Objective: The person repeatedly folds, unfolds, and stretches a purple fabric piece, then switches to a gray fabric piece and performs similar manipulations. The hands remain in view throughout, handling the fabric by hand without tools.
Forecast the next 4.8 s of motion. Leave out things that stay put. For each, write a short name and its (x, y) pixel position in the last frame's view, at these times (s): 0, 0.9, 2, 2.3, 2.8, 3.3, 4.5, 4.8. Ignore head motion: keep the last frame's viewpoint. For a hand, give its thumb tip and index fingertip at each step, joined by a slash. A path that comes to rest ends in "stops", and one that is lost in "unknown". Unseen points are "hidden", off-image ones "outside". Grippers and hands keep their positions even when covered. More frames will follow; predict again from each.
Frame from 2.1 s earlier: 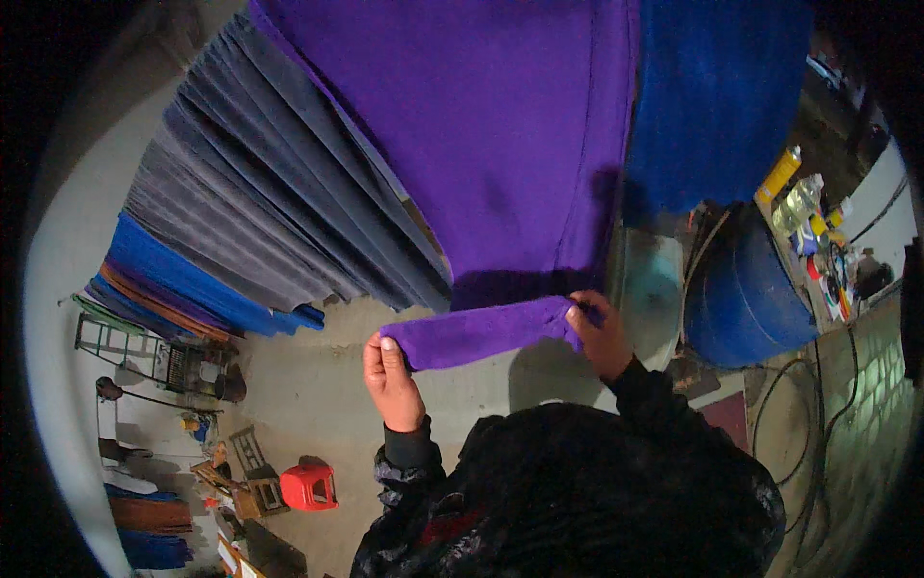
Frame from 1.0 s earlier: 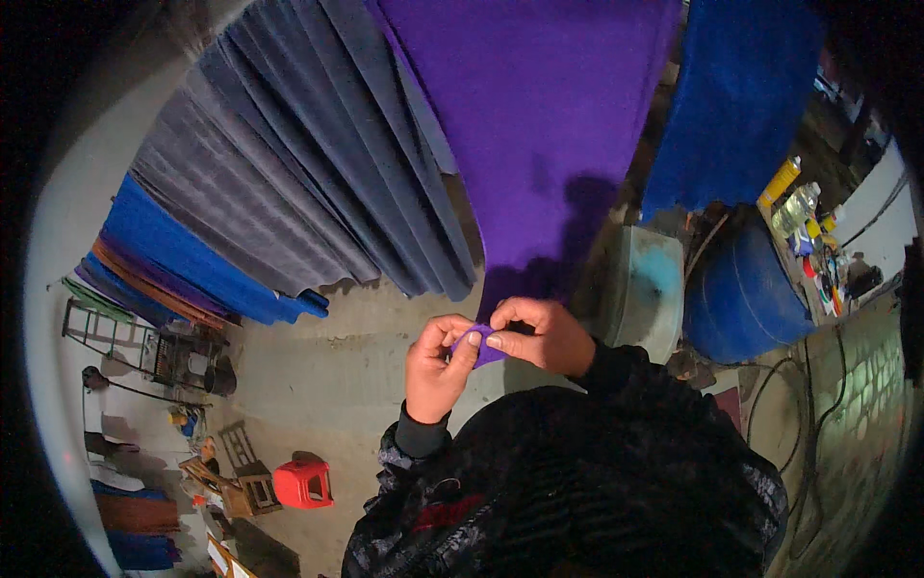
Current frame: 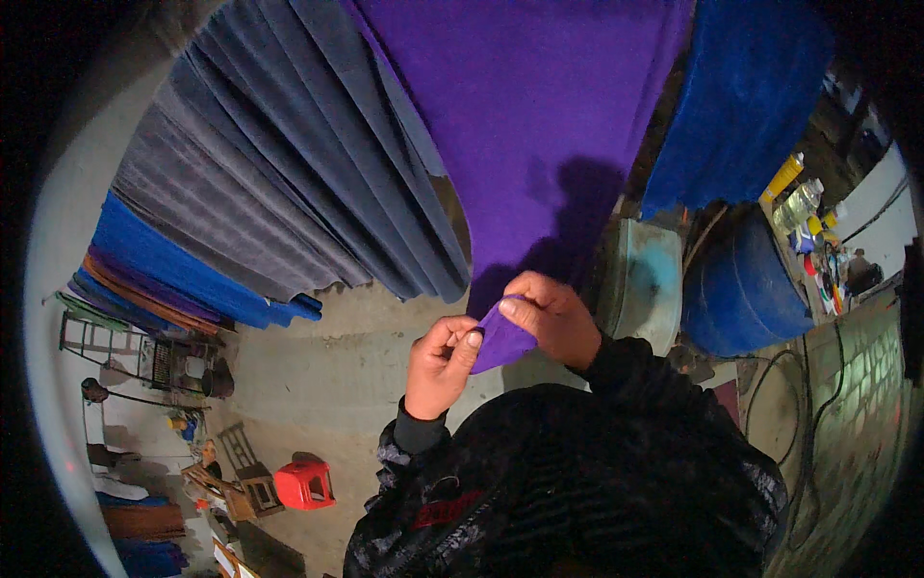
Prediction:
left hand: (477, 333)/(475, 329) (469, 346)/(459, 317) (469, 334)/(464, 329) (468, 334)/(464, 329) (462, 330)/(459, 329) (418, 323)/(419, 323) (448, 330)/(454, 320) (454, 334)/(455, 320)
right hand: (504, 306)/(503, 309) (500, 309)/(489, 313) (482, 355)/(480, 342) (482, 350)/(483, 345) (485, 352)/(485, 348) (488, 353)/(487, 350) (483, 339)/(482, 337) (486, 336)/(486, 336)

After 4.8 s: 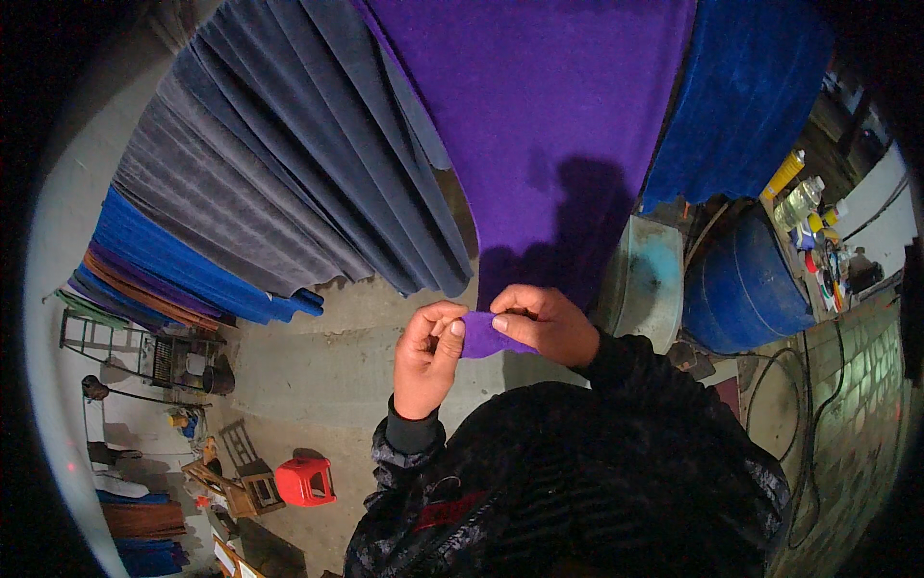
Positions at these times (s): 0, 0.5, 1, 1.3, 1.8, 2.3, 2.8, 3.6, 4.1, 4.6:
left hand: (460, 324)/(461, 311) (478, 338)/(467, 307) (491, 349)/(479, 305) (486, 349)/(477, 311) (482, 359)/(483, 328) (484, 366)/(482, 323) (481, 365)/(481, 321) (485, 363)/(482, 311) (484, 361)/(479, 309) (478, 359)/(472, 305)
right hand: (492, 326)/(492, 326) (495, 324)/(497, 325) (502, 321)/(495, 325) (507, 317)/(497, 328) (512, 320)/(503, 333) (511, 320)/(500, 331) (508, 317)/(501, 328) (513, 320)/(508, 330) (519, 329)/(508, 326) (521, 326)/(517, 329)

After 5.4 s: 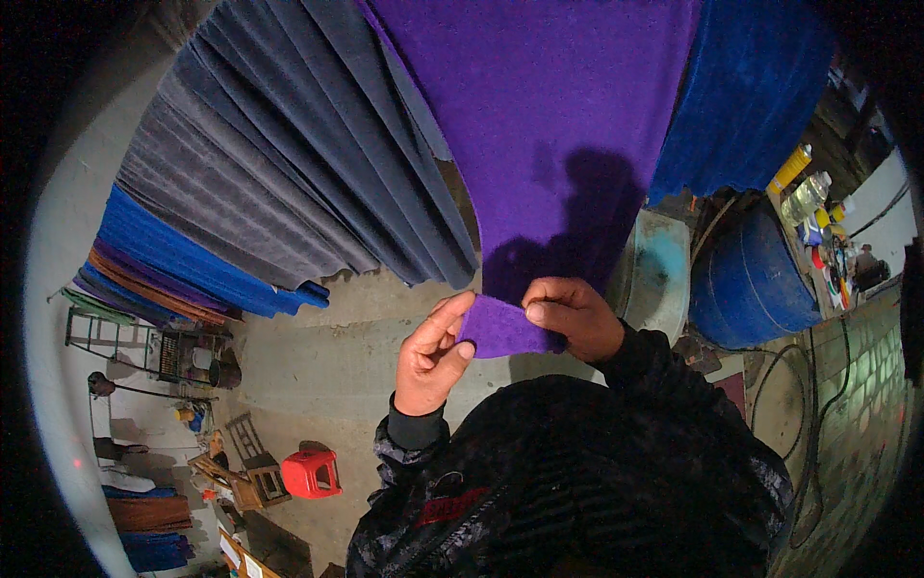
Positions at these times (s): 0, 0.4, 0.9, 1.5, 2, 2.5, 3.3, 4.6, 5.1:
left hand: (473, 350)/(466, 296) (469, 349)/(463, 295) (465, 349)/(464, 292) (447, 345)/(452, 286) (448, 345)/(443, 280) (500, 351)/(497, 300) (446, 318)/(467, 328) (378, 307)/(398, 305) (354, 314)/(374, 316)
right hand: (528, 312)/(526, 324) (533, 305)/(526, 317) (534, 302)/(528, 314) (530, 303)/(523, 316) (527, 309)/(519, 320) (522, 311)/(517, 324) (513, 322)/(511, 330) (511, 341)/(510, 345) (515, 344)/(514, 347)

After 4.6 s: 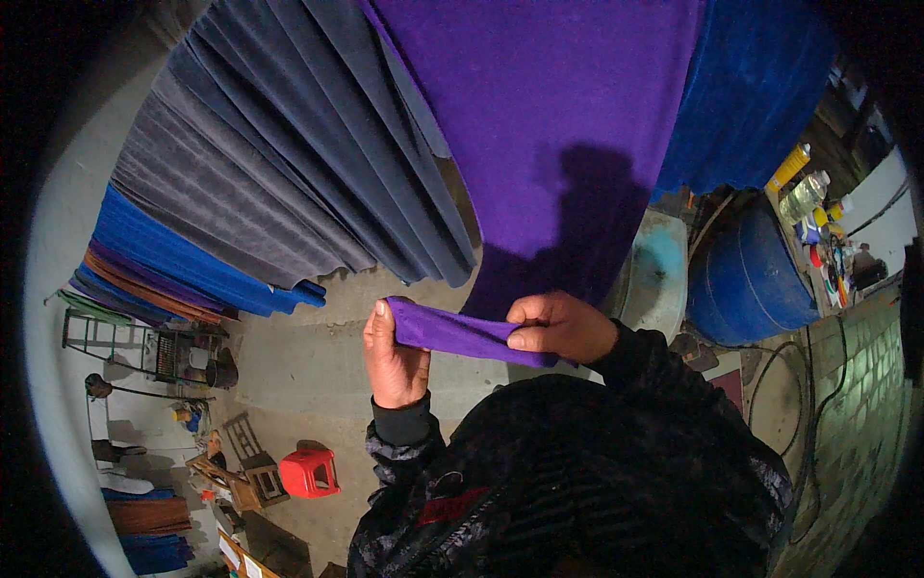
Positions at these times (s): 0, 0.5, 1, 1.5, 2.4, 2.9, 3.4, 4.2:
left hand: (376, 308)/(396, 306) (351, 315)/(371, 317) (310, 319)/(332, 319) (451, 321)/(430, 288) (486, 323)/(482, 323) (486, 321)/(475, 321) (484, 320)/(472, 321) (474, 318)/(464, 321)
right hand: (510, 342)/(509, 345) (515, 344)/(514, 348) (519, 348)/(515, 349) (512, 341)/(513, 345) (504, 342)/(501, 312) (493, 341)/(498, 316) (500, 334)/(505, 315) (522, 312)/(510, 305)

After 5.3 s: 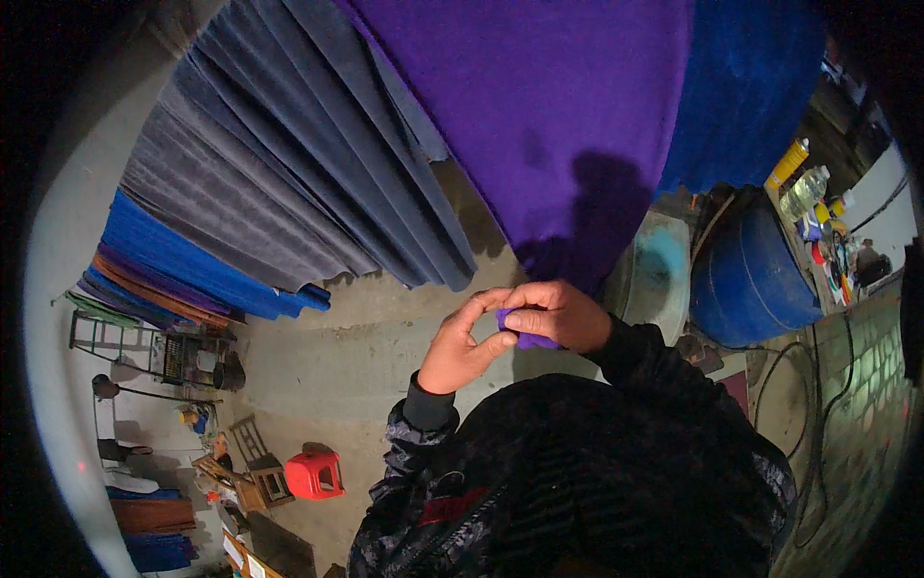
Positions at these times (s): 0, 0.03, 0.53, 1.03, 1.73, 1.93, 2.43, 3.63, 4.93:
long purple towel: (549, 166) (550, 166) (542, 165) (542, 160) (562, 160) (569, 164) (576, 174) (608, 223) (614, 208)
left hand: (517, 338)/(507, 299) (517, 337)/(507, 299) (496, 320)/(485, 323) (433, 299)/(433, 305) (538, 327)/(537, 294) (546, 331)/(550, 305) (563, 347)/(562, 339) (618, 410)/(602, 380) (553, 368)/(567, 375)
right hand: (508, 322)/(503, 322) (508, 323)/(503, 323) (519, 324)/(520, 322) (533, 318)/(529, 315) (551, 319)/(546, 322) (559, 323)/(552, 326) (578, 332)/(568, 331) (623, 372)/(613, 376) (616, 382)/(625, 388)

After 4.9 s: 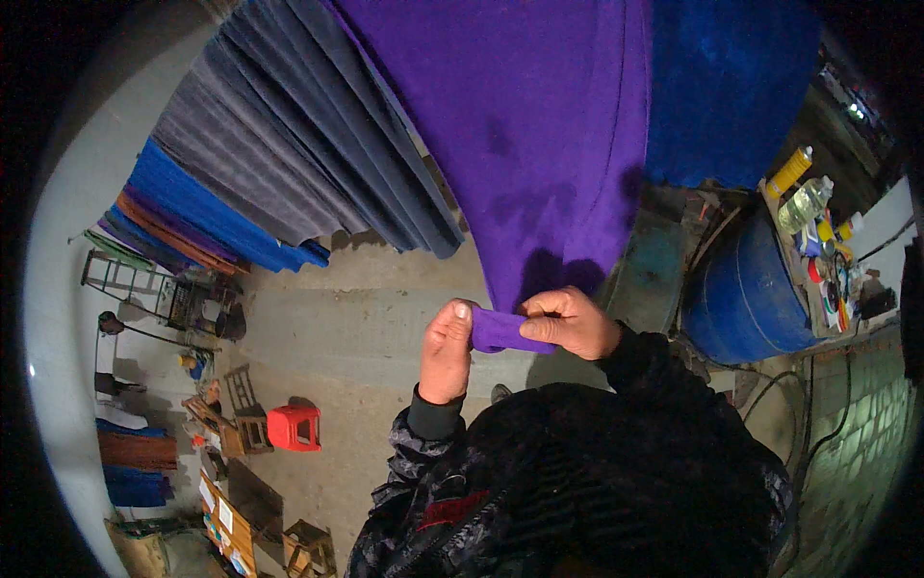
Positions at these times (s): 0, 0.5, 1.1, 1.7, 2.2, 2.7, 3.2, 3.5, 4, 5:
left hand: (460, 305)/(479, 319) (412, 295)/(436, 303) (378, 294)/(403, 298) (493, 319)/(495, 315) (516, 337)/(513, 315) (520, 343)/(514, 335) (513, 337)/(516, 323) (515, 338)/(518, 326) (532, 356)/(525, 343) (509, 330)/(514, 327)
right hand: (520, 330)/(535, 341) (540, 327)/(561, 333) (558, 293)/(565, 303) (507, 356)/(496, 303) (522, 312)/(507, 299) (534, 294)/(518, 293) (525, 309)/(510, 300) (519, 315)/(525, 319) (535, 285)/(538, 294) (514, 354)/(499, 292)

